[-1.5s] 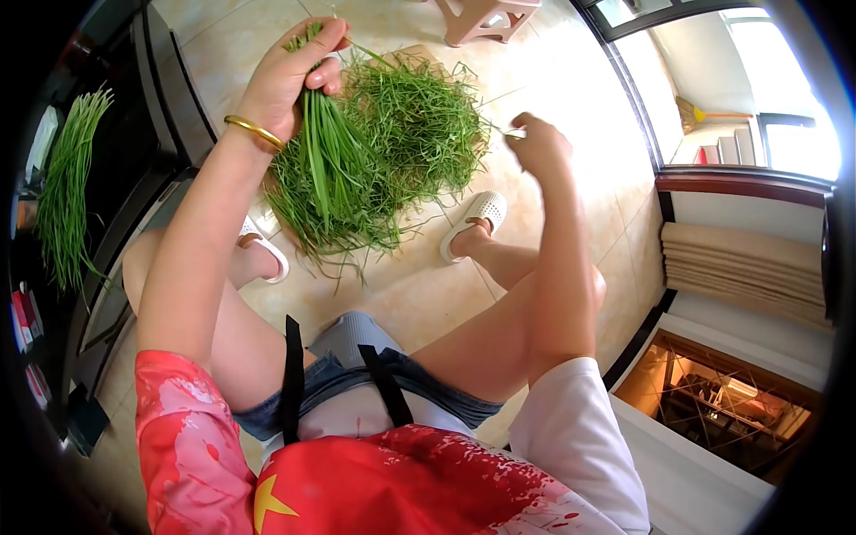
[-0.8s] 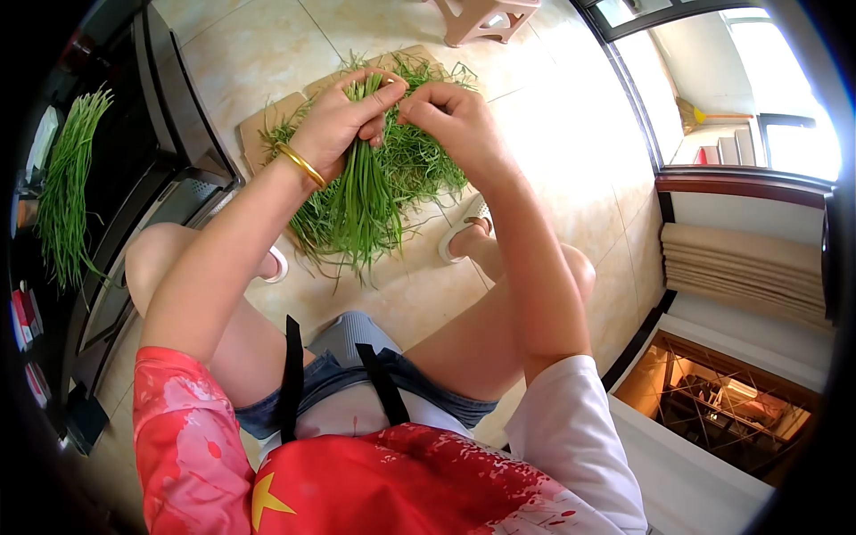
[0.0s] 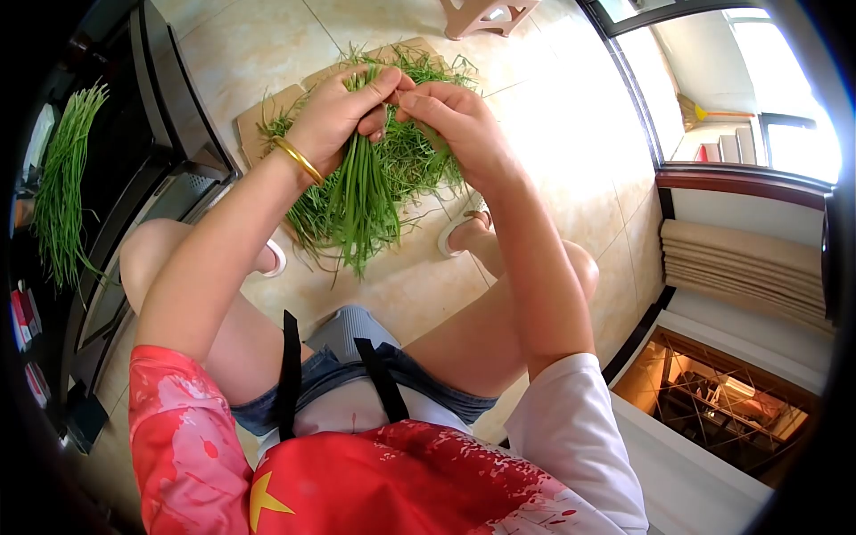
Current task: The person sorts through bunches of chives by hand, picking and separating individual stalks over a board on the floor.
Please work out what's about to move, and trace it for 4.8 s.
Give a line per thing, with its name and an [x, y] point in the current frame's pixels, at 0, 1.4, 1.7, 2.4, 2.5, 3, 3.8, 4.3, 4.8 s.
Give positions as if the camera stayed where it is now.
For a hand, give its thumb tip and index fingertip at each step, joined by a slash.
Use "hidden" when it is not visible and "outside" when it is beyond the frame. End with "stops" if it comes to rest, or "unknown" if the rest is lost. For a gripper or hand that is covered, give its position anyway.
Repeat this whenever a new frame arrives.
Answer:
bunch of trimmed green chives: [361, 163] [371, 192] [371, 193] [368, 169] [376, 176] [394, 173] [256, 56] [286, 51] [302, 58]
left hand: [400, 71]/[412, 92] [446, 144]/[446, 130] [441, 137]/[442, 122] [375, 54]/[390, 69] [374, 54]/[388, 69] [407, 79]/[427, 113] [166, 45]/[177, 44] [192, 38]/[204, 36] [220, 30]/[229, 35]
right hand: [411, 96]/[402, 114] [547, 63]/[520, 45] [521, 69]/[500, 44] [366, 117]/[356, 116] [347, 138]/[343, 152] [361, 133]/[358, 150] [498, 152]/[502, 154] [419, 98]/[415, 106] [388, 87]/[381, 78]

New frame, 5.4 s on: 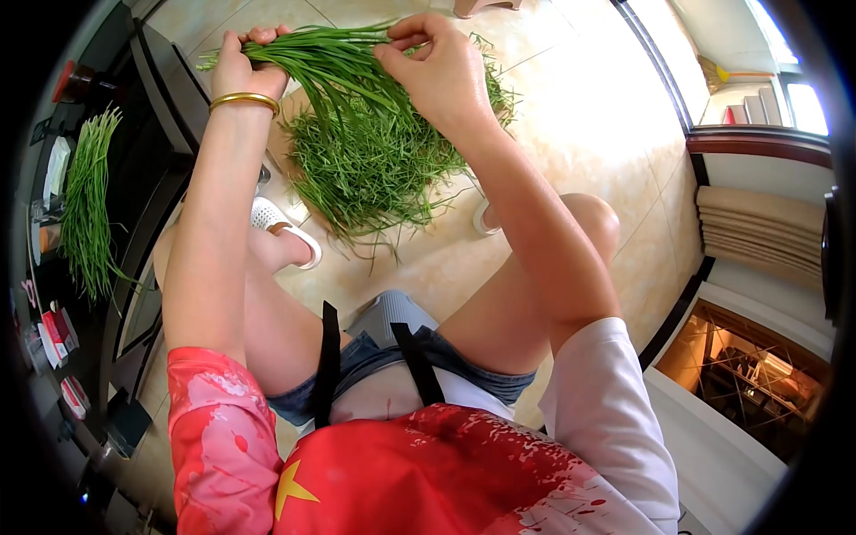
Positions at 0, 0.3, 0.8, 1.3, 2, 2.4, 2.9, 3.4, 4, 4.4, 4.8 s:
bunch of trimmed green chives: [321, 58] [319, 61] [321, 60] [320, 60] [323, 62] [325, 62] [281, 38] [284, 35] [241, 148] [237, 190] [245, 176]
left hand: [232, 35]/[244, 41] [232, 36]/[247, 40] [233, 34]/[252, 40] [235, 30]/[254, 38] [242, 31]/[259, 39] [245, 26]/[262, 36] [197, 38]/[198, 44] [190, 41]/[196, 44] unknown
right hand: [382, 57]/[385, 44] [385, 55]/[380, 41] [396, 52]/[388, 53] [373, 64]/[375, 57] [371, 72]/[370, 60] [392, 57]/[388, 50] [500, 48]/[492, 36] [411, 114]/[408, 107] [434, 50]/[417, 50] [395, 164]/[376, 131] [386, 176]/[359, 165]

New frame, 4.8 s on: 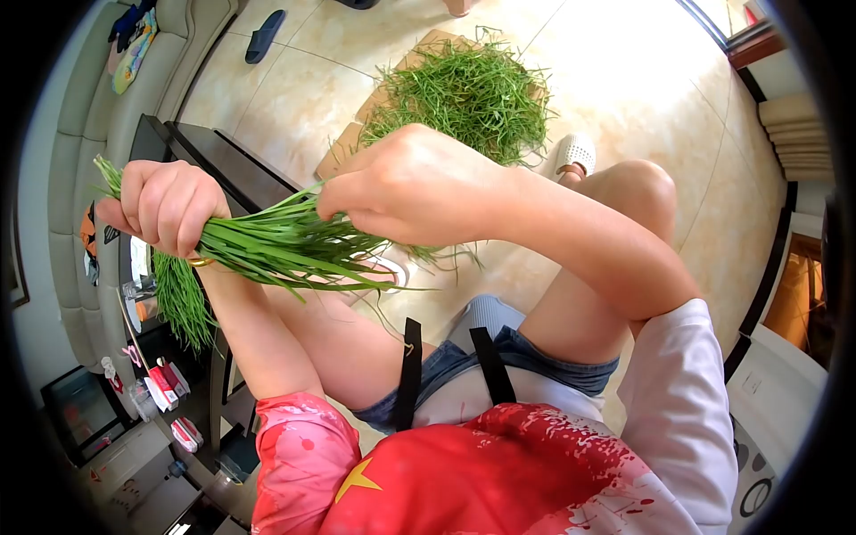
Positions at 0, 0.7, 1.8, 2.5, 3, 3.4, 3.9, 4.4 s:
bunch of trimmed green chives: [261, 243] [246, 217] [239, 148] [247, 126] [248, 129] [245, 123] [247, 115] [239, 120]
left hand: [102, 215]/[139, 225] [110, 196]/[128, 208] [145, 194]/[161, 210] [159, 180]/[169, 190] [158, 181]/[171, 191] [160, 181]/[171, 188] [170, 168]/[176, 176] [164, 177]/[171, 184]
right hand: [361, 212]/[337, 211] [462, 132]/[477, 134] [412, 138]/[393, 142] [392, 174]/[375, 167] [400, 176]/[385, 184] [441, 156]/[422, 147] [385, 178]/[375, 169] [417, 163]/[408, 172]

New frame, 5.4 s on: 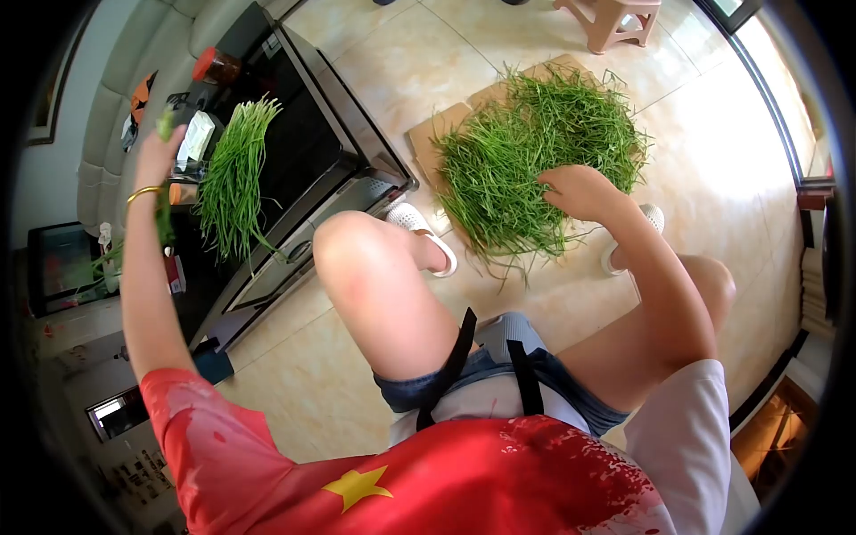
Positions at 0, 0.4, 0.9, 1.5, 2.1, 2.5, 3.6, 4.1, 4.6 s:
bunch of trimmed green chives: [162, 207] [236, 172] stops
thick bunch of untrimmed chives: hidden hidden hidden [508, 176] [508, 176] [505, 165] [520, 154] [524, 139] [583, 122]
left hand: [184, 125]/[171, 138] [240, 134]/[224, 116] [402, 120]/[400, 71] [485, 277]/[503, 258] [454, 249]/[473, 232] [451, 251]/[470, 235] [447, 268]/[464, 247] [446, 280]/[461, 259] [483, 164]/[471, 160]
right hand: [549, 194]/[544, 181] [567, 197]/[561, 182] [596, 238]/[593, 229] [523, 157]/[524, 155] [500, 148]/[510, 140] [490, 146]/[501, 143] [505, 142]/[514, 137] [513, 110]/[507, 110] [614, 51]/[605, 58]

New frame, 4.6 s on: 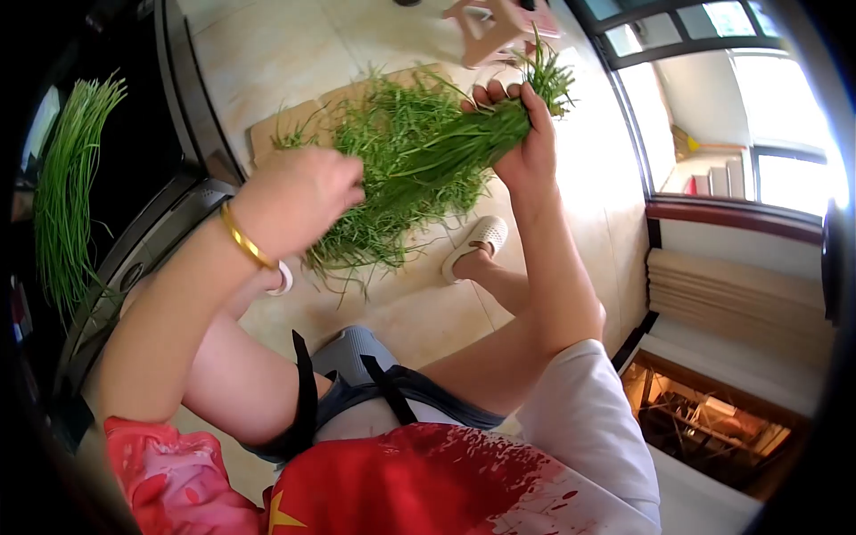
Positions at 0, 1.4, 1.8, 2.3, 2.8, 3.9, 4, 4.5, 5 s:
thick bunch of untrimmed chives: [461, 147] [540, 158] [554, 159] [519, 178] [469, 192] [463, 193] [461, 197] [490, 198] [487, 198]
small bunch of chive stalks: hidden hidden hidden hidden hidden hidden hidden [289, 40] [417, 161]
left hand: [355, 195]/[339, 188] [480, 168]/[470, 162] [443, 118]/[437, 114] [423, 60]/[425, 80] [497, 143]/[488, 142] [466, 93]/[473, 96] [460, 94]/[468, 94] outside [477, 108]/[466, 106]
right hand: [530, 89]/[519, 94] [627, 146]/[617, 149] [642, 160]/[635, 162] [566, 152]/[557, 144] [475, 180]/[474, 158] [481, 176]/[468, 159] [471, 183]/[460, 167] [509, 169]/[504, 168] [507, 173]/[504, 170]

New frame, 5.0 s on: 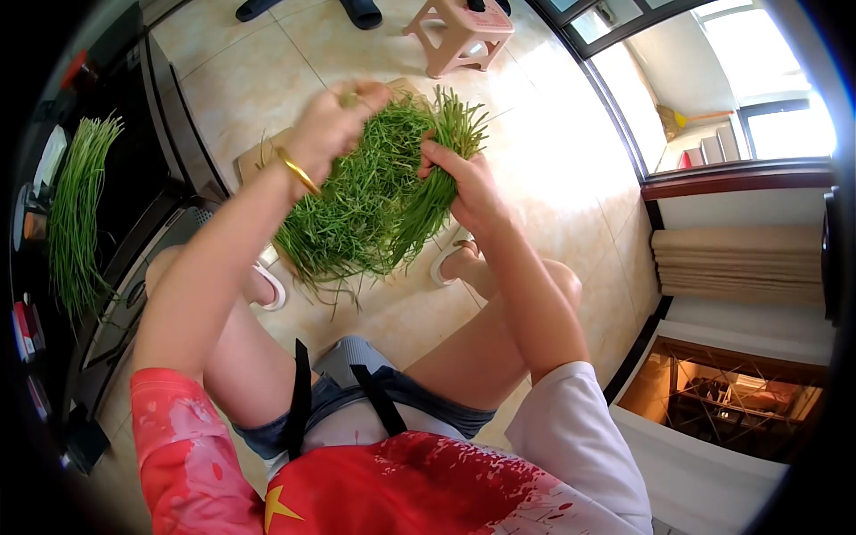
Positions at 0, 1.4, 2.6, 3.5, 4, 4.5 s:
thick bunch of untrimmed chives: [436, 182] [420, 181] [423, 182] [440, 167] [469, 179] [457, 178]
small bunch of chive stalks: [344, 147] [352, 157] [333, 146] [364, 173] [403, 170] [383, 150]
left hand: [383, 91]/[382, 94] [361, 67]/[368, 76] [353, 52]/[353, 58] [410, 102]/[410, 105] [459, 108]/[455, 111] [397, 57]/[414, 70]
right hand: [428, 144]/[428, 144] [409, 154]/[405, 147] [412, 152]/[405, 146] [421, 131]/[424, 127] [481, 133]/[472, 135] [466, 131]/[452, 125]

